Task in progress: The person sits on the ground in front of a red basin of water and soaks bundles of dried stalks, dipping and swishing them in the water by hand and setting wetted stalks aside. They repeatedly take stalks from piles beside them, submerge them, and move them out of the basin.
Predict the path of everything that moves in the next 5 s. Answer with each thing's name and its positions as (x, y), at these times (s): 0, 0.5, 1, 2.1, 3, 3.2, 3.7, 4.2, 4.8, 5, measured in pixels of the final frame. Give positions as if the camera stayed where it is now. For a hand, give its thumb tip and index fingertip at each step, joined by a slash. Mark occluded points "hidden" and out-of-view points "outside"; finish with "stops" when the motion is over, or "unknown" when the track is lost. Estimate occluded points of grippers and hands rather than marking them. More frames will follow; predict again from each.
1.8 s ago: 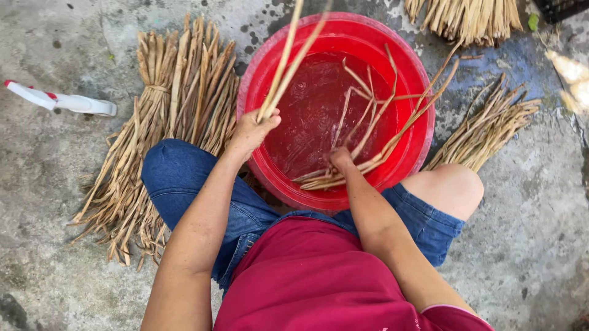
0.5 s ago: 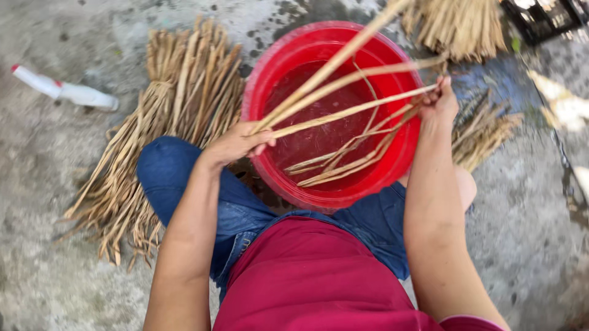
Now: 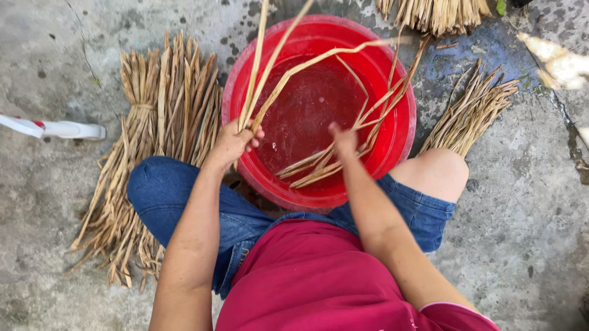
bunch of dried stalks: (267, 78) (274, 70) (297, 80) (231, 67) (273, 82) (272, 79) (289, 90) (248, 92) (247, 86) (250, 89)
left hand: (252, 128)/(260, 127) (260, 122)/(263, 124) (278, 128)/(272, 124) (226, 108)/(230, 113) (271, 123)/(267, 107) (273, 123)/(268, 106) (280, 126)/(280, 124) (234, 123)/(235, 131) (255, 120)/(250, 121) (259, 122)/(259, 121)
right hand: (328, 119)/(335, 134) (331, 149)/(333, 151) (314, 102)/(321, 97) (404, 69)/(394, 78) (320, 95)/(316, 96) (316, 87)/(312, 86) (283, 113)/(283, 124) (409, 51)/(396, 60) (318, 140)/(321, 145) (307, 129)/(305, 131)

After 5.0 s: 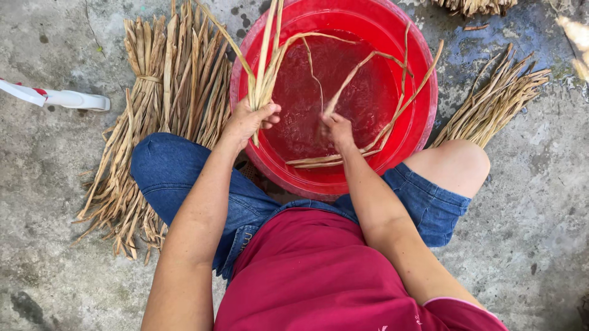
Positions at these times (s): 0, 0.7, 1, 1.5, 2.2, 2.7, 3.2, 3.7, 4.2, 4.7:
bunch of dried stalks: (267, 69) (297, 77) (278, 77) (270, 71) (286, 77) (288, 76) (290, 81) (242, 66) (268, 70) (283, 67)
left hand: (274, 105)/(274, 103) (287, 113)/(288, 105) (258, 124)/(260, 123) (269, 104)/(271, 105) (285, 110)/(280, 98) (288, 117)/(287, 108) (284, 117)/(286, 113) (238, 99)/(238, 102) (272, 113)/(272, 112) (284, 111)/(284, 102)
right hand: (321, 114)/(320, 116) (309, 85)/(305, 92) (378, 51)/(375, 52) (338, 114)/(336, 115) (300, 116)/(306, 108) (298, 104)/(295, 110) (314, 98)/(310, 95) (436, 54)/(429, 54) (334, 120)/(340, 123) (293, 106)/(301, 104)

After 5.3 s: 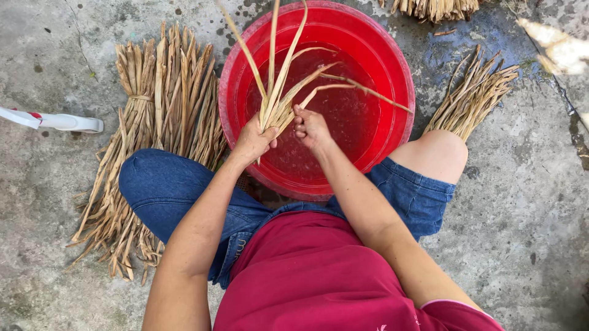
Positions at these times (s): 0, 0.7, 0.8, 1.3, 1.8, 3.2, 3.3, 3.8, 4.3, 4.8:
bunch of dried stalks: (281, 87) (283, 81) (290, 86) (328, 89) (303, 107) (523, 158) (548, 164) (448, 147) (467, 111) hidden
left hand: (276, 128)/(277, 116) (289, 134)/(291, 125) (294, 141)/(295, 130) (297, 157)/(292, 147) (295, 144)/(291, 148) (235, 80)/(239, 80) (236, 84)/(239, 83) (237, 97)/(239, 95) (188, 68)/(191, 66) (178, 95)/(176, 93)
right hand: (294, 104)/(293, 111) (292, 117)/(285, 120) (290, 122)/(286, 123) (335, 122)/(341, 121) (307, 148)/(311, 143) unknown

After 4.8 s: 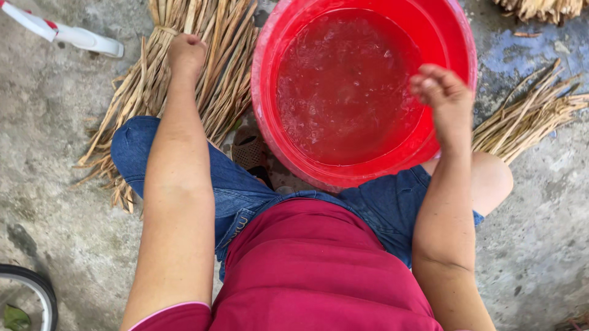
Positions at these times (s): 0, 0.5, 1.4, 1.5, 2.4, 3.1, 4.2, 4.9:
bunch of dried stalks: hidden (227, 60) (210, 16) outside (339, 80) (303, 75) (356, 64) (333, 75)
left hand: (204, 37)/(202, 34) (241, 98)/(226, 92) (229, 39)/(222, 35) (227, 14)/(219, 5) (354, 76)/(377, 53) (297, 115)/(296, 100) (334, 98)/(338, 92) (314, 103)/(304, 86)
right hand: (429, 82)/(429, 66) (404, 98)/(404, 86) (393, 94)/(394, 80) (392, 92)/(394, 78) (419, 78)/(428, 66) (322, 128)/(329, 107) (329, 85)/(324, 88) (336, 105)/(334, 108)

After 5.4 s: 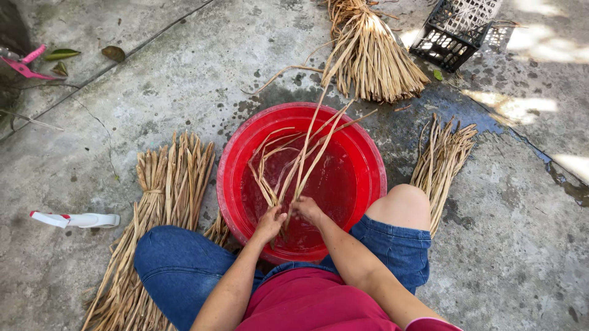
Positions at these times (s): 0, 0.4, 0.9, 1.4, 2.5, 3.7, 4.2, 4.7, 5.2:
bunch of dried stalks: (287, 175) (289, 172) (286, 172) (284, 176) (274, 173) (282, 174) (283, 180) (242, 158) (248, 162)
left hand: (288, 211)/(283, 201) (290, 205)/(286, 211) (272, 196)/(262, 189) (274, 206)/(276, 217) (204, 194)/(214, 187) (262, 188)/(264, 184) (246, 203)/(252, 208) (223, 180)/(233, 182) (240, 185)/(244, 184)
right hand: (289, 203)/(288, 203) (286, 192)/(284, 198) (287, 192)/(285, 199) (315, 171)/(310, 178) (345, 155)/(333, 160) (267, 195)/(265, 201) (334, 157)/(326, 165) (294, 180)/(295, 189) (302, 195)/(302, 195)

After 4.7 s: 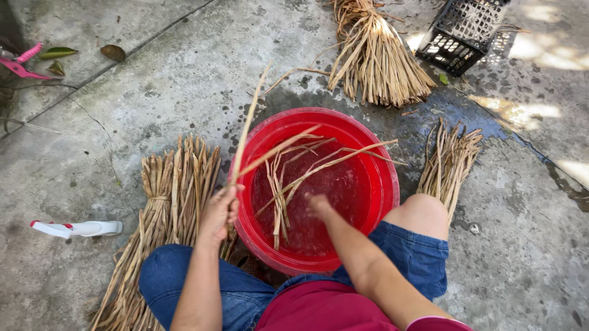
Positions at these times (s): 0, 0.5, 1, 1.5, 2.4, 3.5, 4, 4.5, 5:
bunch of dried stalks: (253, 165) (257, 168) (278, 170) (292, 172) (290, 175) (256, 161) (271, 167) (284, 171) (273, 169)
left hand: (234, 188)/(243, 190) (249, 192)/(253, 191) (270, 194)/(271, 188) (281, 203)/(281, 211) (265, 209)/(269, 215) (256, 190)/(258, 189) (269, 198)/(268, 193) (269, 208)/(273, 204) (260, 206)/(263, 199)
right hand: (301, 186)/(302, 194) (309, 201)/(308, 201) (296, 183)/(295, 186) (296, 183)/(292, 187) (326, 167)/(322, 167) (311, 209)/(317, 214) (275, 194)/(275, 197) (316, 172)/(315, 175) (318, 166)/(318, 169)

